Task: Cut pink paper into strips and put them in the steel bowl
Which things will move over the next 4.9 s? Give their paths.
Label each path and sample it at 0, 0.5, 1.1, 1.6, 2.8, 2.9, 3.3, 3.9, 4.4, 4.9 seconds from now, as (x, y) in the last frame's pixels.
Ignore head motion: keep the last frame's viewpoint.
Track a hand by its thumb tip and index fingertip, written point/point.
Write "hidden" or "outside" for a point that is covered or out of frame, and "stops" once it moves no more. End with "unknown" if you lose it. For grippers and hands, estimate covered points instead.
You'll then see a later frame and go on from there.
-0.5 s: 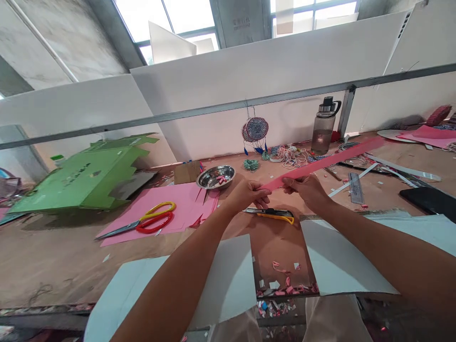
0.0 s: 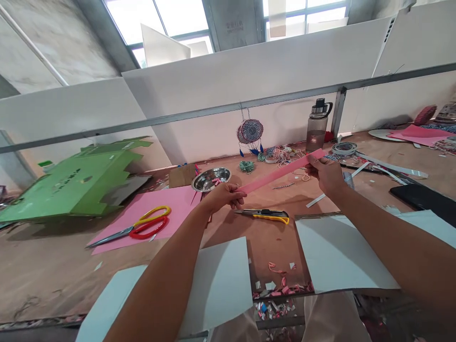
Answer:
pink paper strip: (281, 172) (272, 175) (262, 195) (256, 198) (248, 198) stops
yellow and black utility knife: (265, 215) (265, 215) (265, 215) (265, 215) (314, 181) (314, 181) (314, 181) (312, 185) stops
left hand: (251, 196)/(243, 199) (237, 180)/(230, 188) (233, 185)/(231, 182) (270, 199)/(272, 197) (272, 206)/(271, 193) (273, 206)/(271, 193) (273, 206)/(271, 193) (277, 206)/(274, 191) (280, 206)/(278, 192) (280, 206)/(278, 192)
right hand: (307, 155)/(308, 163) (300, 169)/(305, 170) (291, 191)/(294, 188) (283, 187)/(284, 185) (315, 186)/(311, 185) (314, 185)/(310, 185) (313, 187)/(310, 187) (310, 191)/(301, 184) (311, 192)/(303, 191) (311, 191)/(302, 188)

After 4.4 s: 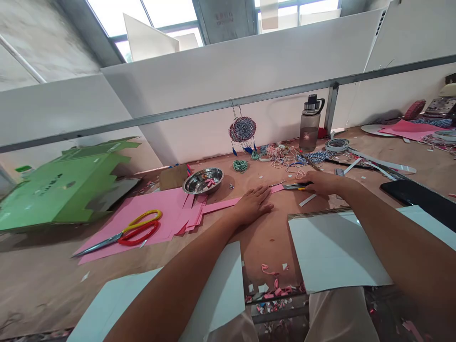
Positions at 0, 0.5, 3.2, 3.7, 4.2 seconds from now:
yellow and black utility knife: (302, 186) (303, 187) hidden hidden (289, 196)

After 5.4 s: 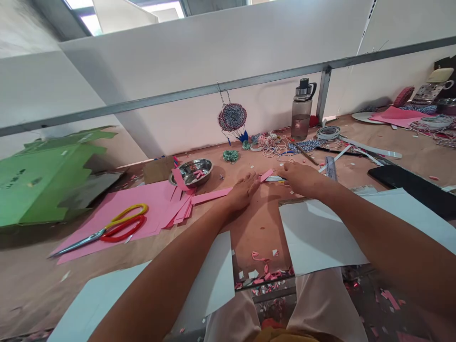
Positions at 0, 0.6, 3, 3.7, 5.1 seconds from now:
pink paper strip: (232, 190) (231, 190) (240, 187) stops
yellow and black utility knife: (282, 179) (285, 175) (274, 186) (274, 188) (264, 190)
left hand: (257, 183)/(261, 177) (257, 185)/(259, 177) (248, 195)/(250, 183) (247, 195)/(257, 184) (233, 203)/(234, 189)
right hand: (289, 186)/(276, 177) (291, 179)/(280, 175) (275, 190)/(270, 186) (269, 198)/(266, 189) (264, 192)/(260, 190)

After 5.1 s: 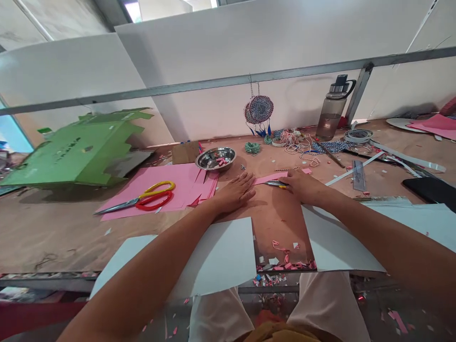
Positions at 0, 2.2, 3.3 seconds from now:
pink paper strip: (265, 179) (268, 177) (277, 174)
yellow and black utility knife: (285, 185) hidden (270, 190)
left hand: (255, 192)/(255, 180) (239, 191)/(246, 182) (239, 190)/(251, 187)

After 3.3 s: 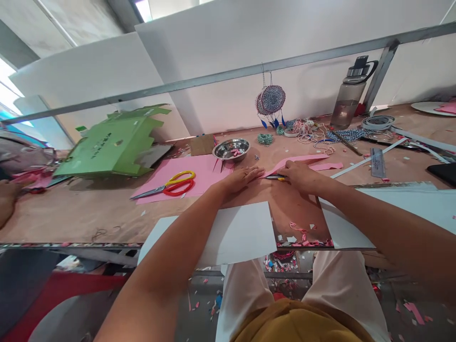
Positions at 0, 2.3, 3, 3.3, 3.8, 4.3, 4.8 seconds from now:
pink paper strip: (292, 161) (284, 170) (284, 173) (285, 172) (288, 174) (289, 172) (290, 169)
yellow and black utility knife: (284, 178) (285, 188) stops
left hand: (255, 177)/(266, 174) (264, 180)/(263, 178) (268, 179)/(268, 177) (267, 179)/(267, 176) (268, 179)/(269, 179) (269, 179)/(269, 175) (275, 173)/(272, 175)
right hand: (289, 183)/(274, 176) (296, 170)/(294, 167) (302, 174)/(295, 170) (303, 175)/(297, 170) (303, 175)/(293, 170) (304, 177)/(296, 171) (298, 170)/(291, 166)

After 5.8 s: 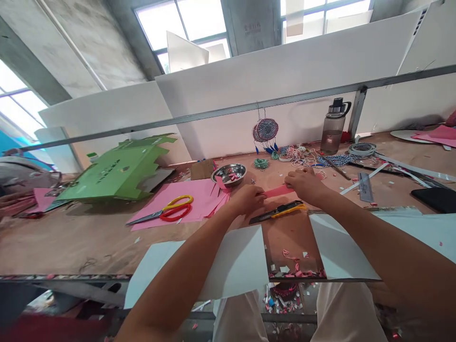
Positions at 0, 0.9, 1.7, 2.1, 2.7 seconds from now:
pink paper strip: (279, 191) (220, 178) (234, 177) (227, 179) (225, 188)
steel bowl: (229, 175) (229, 175) (244, 160) (252, 153) (227, 168)
left hand: (265, 197)/(262, 203) (222, 185)/(222, 194) (223, 193)/(221, 196) stops
right hand: (296, 186)/(289, 190) (260, 181)/(259, 180) unknown

